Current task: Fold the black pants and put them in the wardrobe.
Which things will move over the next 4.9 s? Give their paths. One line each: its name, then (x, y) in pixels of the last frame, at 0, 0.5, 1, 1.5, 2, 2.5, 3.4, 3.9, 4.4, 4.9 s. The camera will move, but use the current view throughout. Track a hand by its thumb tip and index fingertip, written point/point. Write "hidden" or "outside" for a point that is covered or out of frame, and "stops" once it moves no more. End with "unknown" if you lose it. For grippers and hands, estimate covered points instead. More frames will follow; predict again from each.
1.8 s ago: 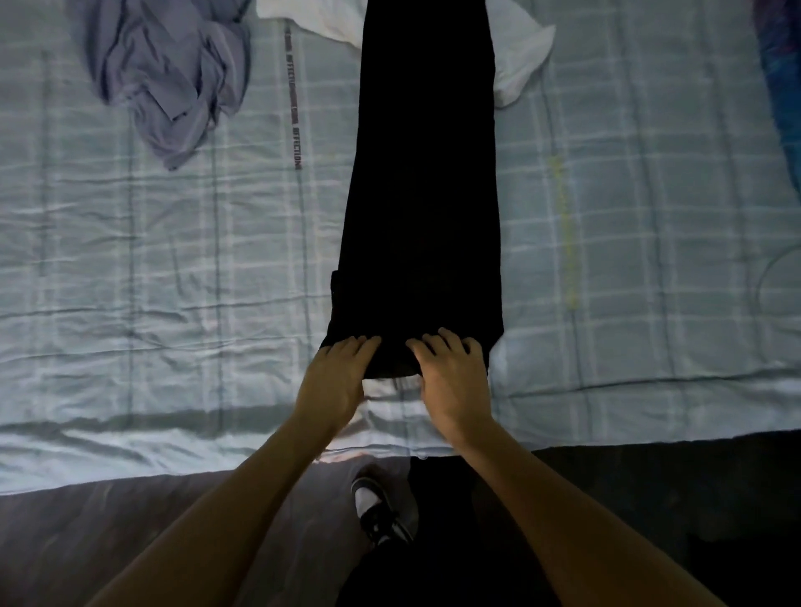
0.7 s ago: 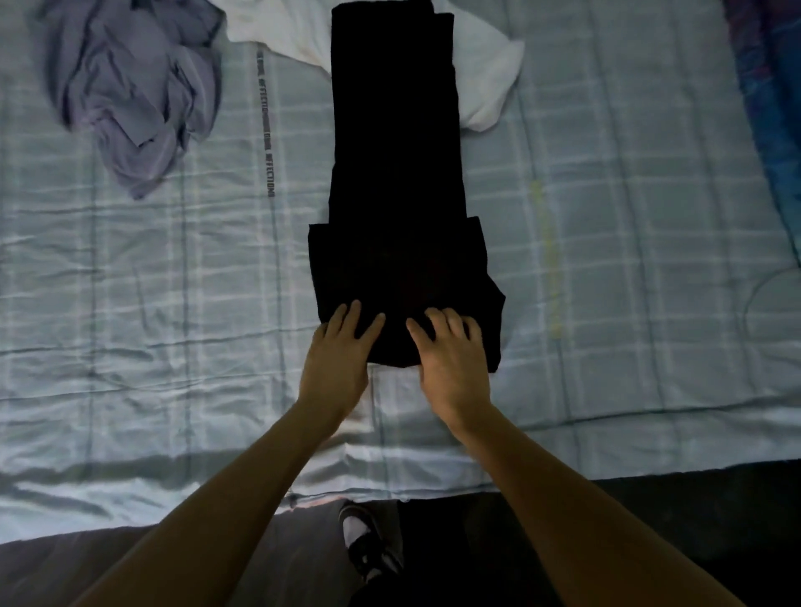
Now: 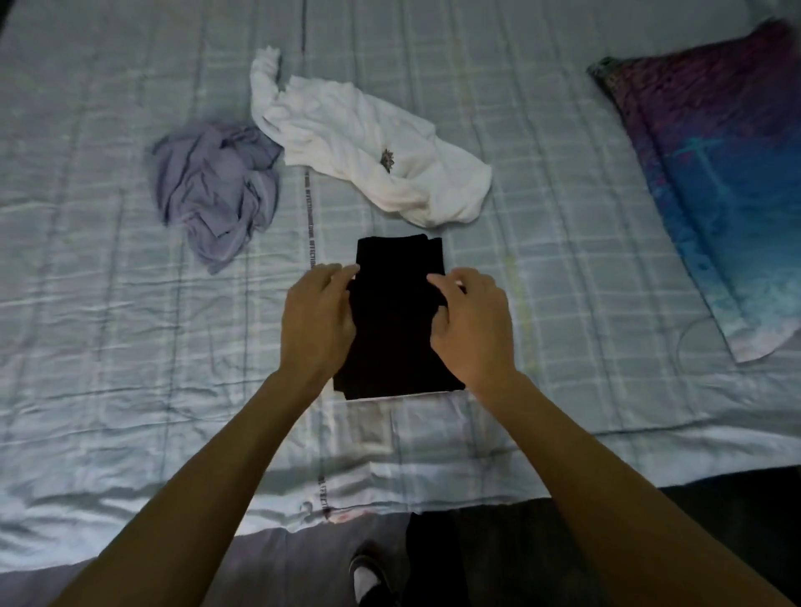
black pants: (398, 317) (402, 304) (398, 234) (399, 259) (397, 260) (384, 251) hidden hidden hidden hidden
left hand: (341, 298)/(355, 272) (390, 401)/(385, 343) (370, 258)/(373, 229) (392, 304)/(381, 268) (396, 309)/(386, 258) (350, 303)/(366, 263) unknown
right hand: (443, 311)/(434, 281) (423, 390)/(420, 337) (429, 248)/(426, 223) (413, 308)/(410, 266) (405, 307)/(405, 257) (418, 280)/(404, 250) unknown

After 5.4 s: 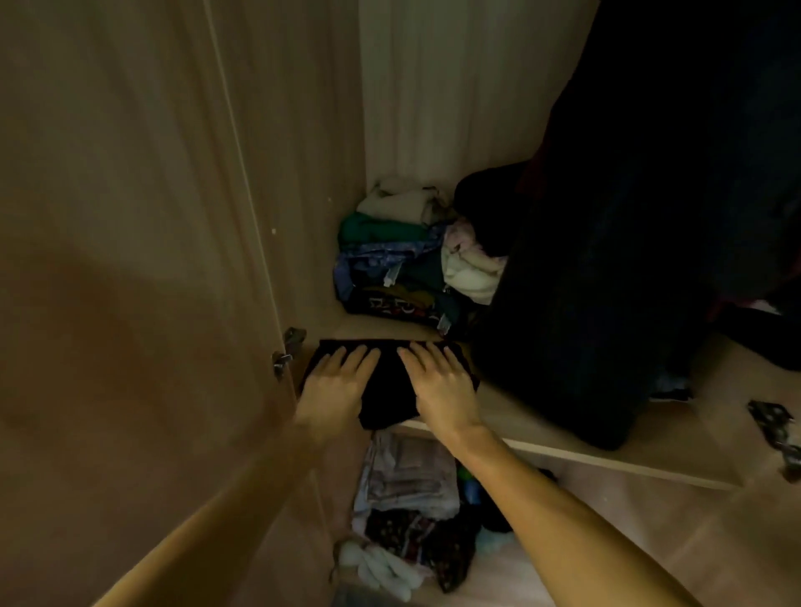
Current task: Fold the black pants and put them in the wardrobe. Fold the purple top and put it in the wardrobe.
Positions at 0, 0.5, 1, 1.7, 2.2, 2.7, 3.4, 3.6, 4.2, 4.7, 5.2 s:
black pants: (388, 379) (387, 380) (389, 379) (441, 574) (441, 574) hidden hidden hidden hidden hidden hidden
left hand: (339, 423)/(364, 373) (368, 414)/(369, 387) (405, 409)/(399, 382) outside unknown
right hand: (424, 392)/(408, 363) (397, 413)/(397, 380) (436, 413)/(438, 382) outside unknown

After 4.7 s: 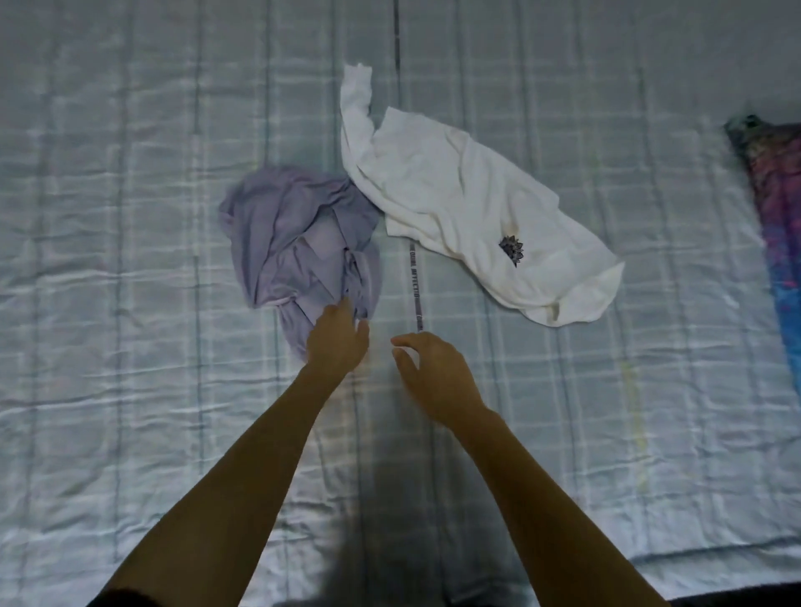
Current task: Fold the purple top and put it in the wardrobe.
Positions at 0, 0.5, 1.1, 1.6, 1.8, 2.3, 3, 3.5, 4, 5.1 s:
purple polo shirt: (304, 250) (306, 246) (377, 342) (363, 346) (396, 356) (537, 284) (589, 285) (486, 298) (501, 360) (503, 148)
left hand: (366, 315)/(350, 319) (362, 280)/(364, 283) (325, 215)/(336, 231) outside/(7, 147) outside/(6, 315) (296, 359)/(261, 265) unknown
right hand: (397, 349)/(393, 338) (397, 319)/(390, 314) (370, 287)/(376, 268) (686, 433)/(707, 384) unknown

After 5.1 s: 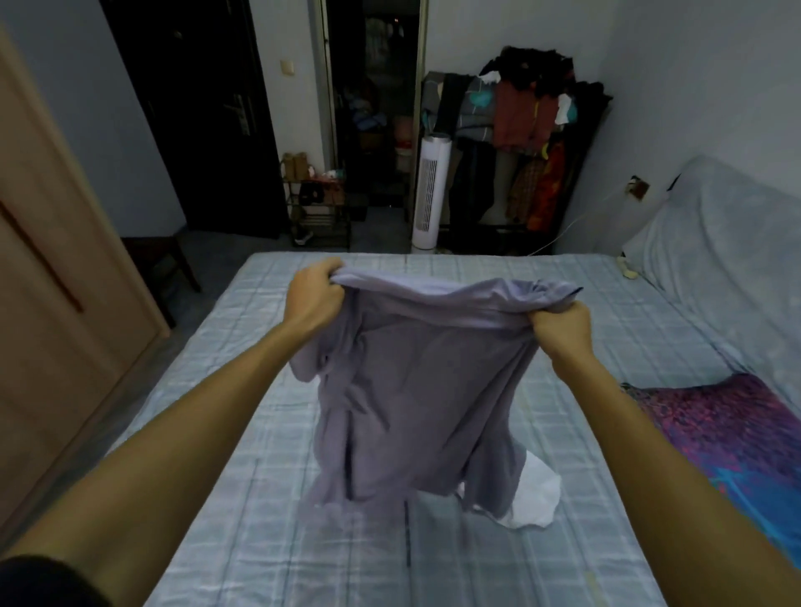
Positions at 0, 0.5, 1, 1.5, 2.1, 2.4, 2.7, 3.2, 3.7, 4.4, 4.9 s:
purple polo shirt: (425, 382) (430, 449) outside outside outside outside outside (395, 603) outside outside outside
left hand: (333, 287)/(346, 279) (318, 484)/(330, 473) outside (345, 535)/(341, 520) (322, 496)/(316, 494) (277, 490)/(268, 486) (315, 491)/(307, 479) (341, 465)/(335, 465) (373, 493)/(369, 471) outside outside
right hand: (530, 303)/(529, 308) (552, 456)/(550, 442) outside (434, 551)/(434, 546) (476, 516)/(492, 501) (548, 535)/(559, 542) (491, 511)/(506, 505) (446, 479)/(451, 481) (422, 517)/(427, 498) outside outside

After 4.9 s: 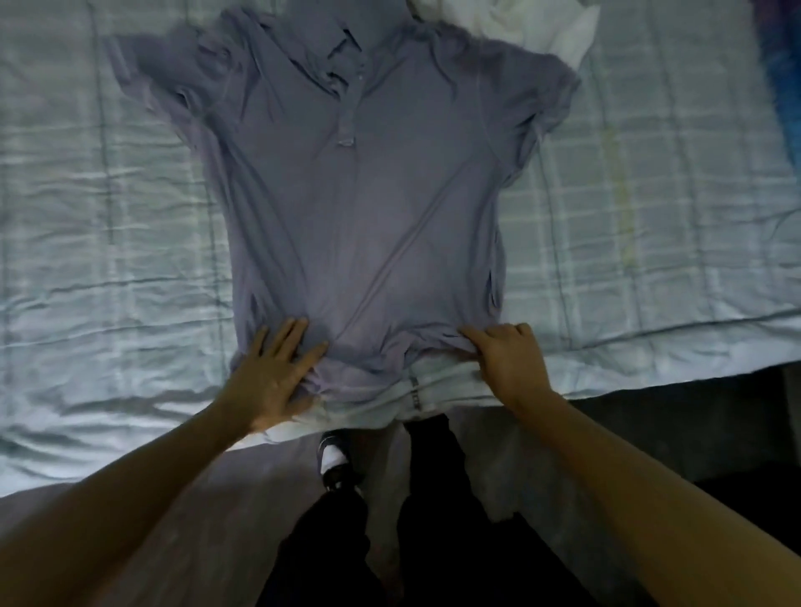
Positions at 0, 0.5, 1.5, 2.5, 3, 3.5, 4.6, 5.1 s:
purple polo shirt: (363, 207) (357, 210) (361, 218) (355, 185) (341, 224) (325, 195) (379, 233) (399, 242)
left hand: (316, 393)/(317, 347) (193, 416)/(216, 383) (434, 205)/(437, 175) (340, 129)/(324, 98) (181, 82)/(118, 57) (315, 86)/(319, 50) (310, 374)/(314, 343) (364, 388)/(359, 365)
right hand: (485, 360)/(469, 342) (537, 387)/(525, 369) (509, 194)/(509, 188) (383, 108)/(383, 85) (338, 147)/(345, 132) (354, 127)/(366, 106) (395, 362)/(391, 341) (485, 370)/(526, 357)

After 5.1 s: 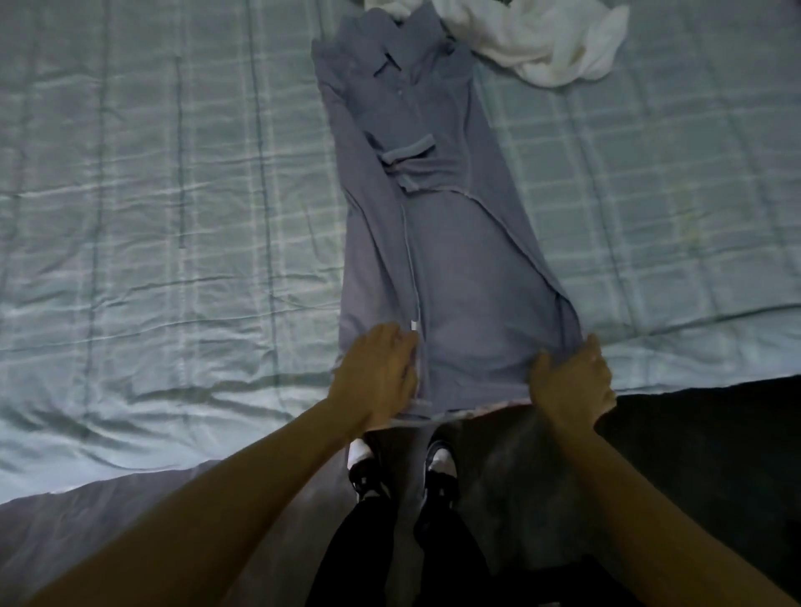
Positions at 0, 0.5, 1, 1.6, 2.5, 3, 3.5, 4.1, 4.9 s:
purple polo shirt: (444, 232) (403, 225) (404, 207) (403, 208) (404, 216) (400, 205) (395, 204) (398, 182) (391, 173)
left hand: (415, 368)/(409, 351) (381, 375)/(384, 355) (377, 393)/(398, 362) (425, 394)/(423, 379) (375, 408)/(384, 377) (382, 365)/(379, 365) (388, 291)/(377, 305) (372, 329)/(375, 303) (345, 208)/(342, 208)
right hand: (542, 356)/(587, 341) (416, 398)/(430, 391) (432, 412)/(423, 364) (448, 353)/(450, 344) (436, 419)/(439, 378) (415, 383)/(425, 366) (433, 312)/(440, 311) (419, 337)/(415, 327) (468, 221)/(467, 219)

